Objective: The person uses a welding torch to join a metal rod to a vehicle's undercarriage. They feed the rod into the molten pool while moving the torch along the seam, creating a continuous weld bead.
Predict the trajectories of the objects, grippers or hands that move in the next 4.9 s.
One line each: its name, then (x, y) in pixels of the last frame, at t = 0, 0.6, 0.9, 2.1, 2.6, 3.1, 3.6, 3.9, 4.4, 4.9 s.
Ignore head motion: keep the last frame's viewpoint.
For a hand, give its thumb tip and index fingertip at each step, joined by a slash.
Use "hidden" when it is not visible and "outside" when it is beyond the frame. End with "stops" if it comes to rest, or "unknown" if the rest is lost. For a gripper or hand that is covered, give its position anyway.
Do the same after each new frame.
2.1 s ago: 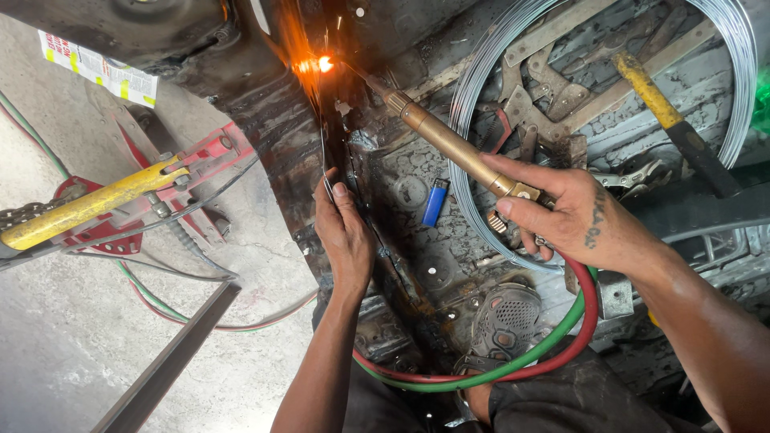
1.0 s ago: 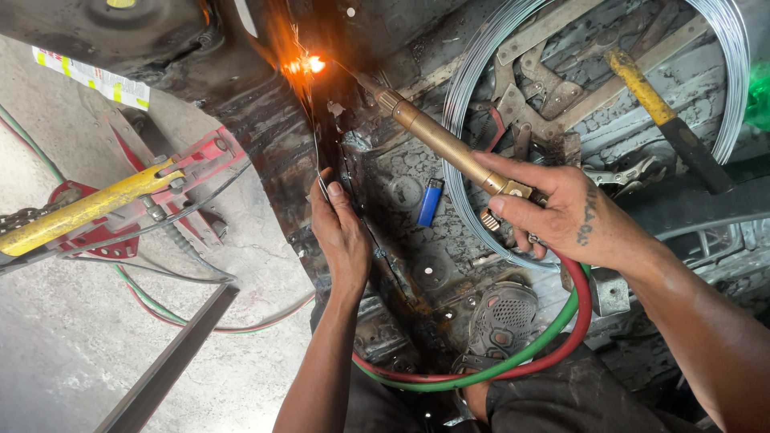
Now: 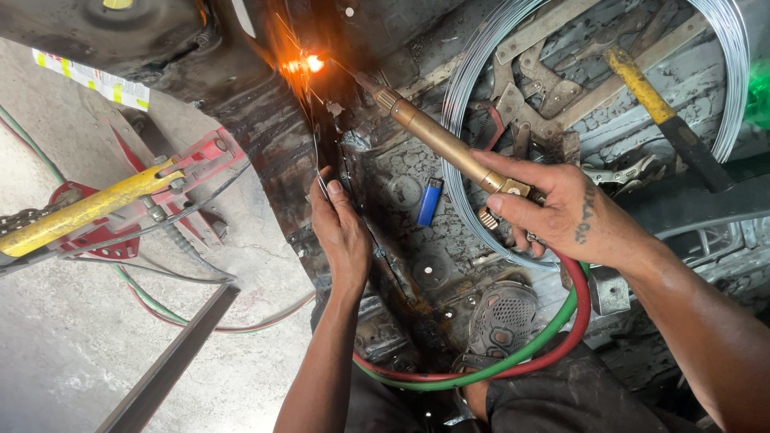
left hand: (332, 182)/(330, 170) (332, 180)/(333, 169) (332, 179)/(332, 168) (333, 175)/(334, 165) (342, 193)/(343, 178) (335, 191)/(338, 174) (335, 185)/(326, 159) stops

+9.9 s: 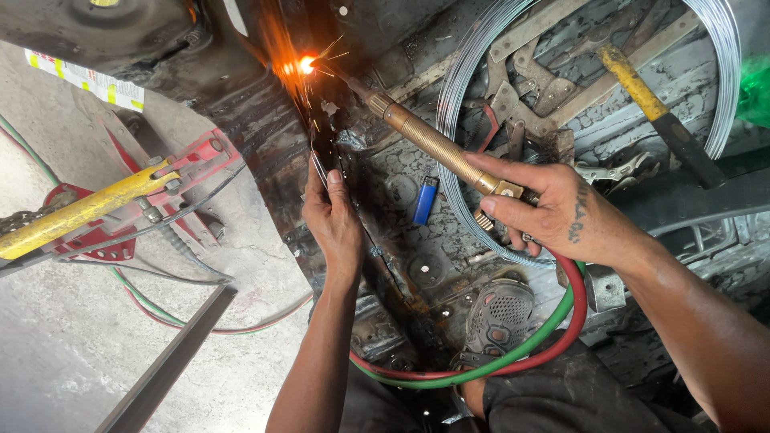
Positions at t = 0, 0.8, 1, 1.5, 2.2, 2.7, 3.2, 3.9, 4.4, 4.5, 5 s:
thin metal filler rod: (310, 133) (310, 132) (312, 132) (311, 130) (312, 130) (311, 130) (310, 131) (313, 133) (312, 130) (313, 131) (351, 167)
left hand: (333, 169)/(320, 144) (332, 165)/(317, 140) (335, 164)/(320, 139) (334, 160)/(322, 135) (336, 158)/(320, 134) (335, 159)/(322, 136) (335, 161)/(320, 137) (336, 160)/(348, 156) (333, 155)/(348, 155) (333, 159)/(336, 149) (377, 196)/(389, 190)

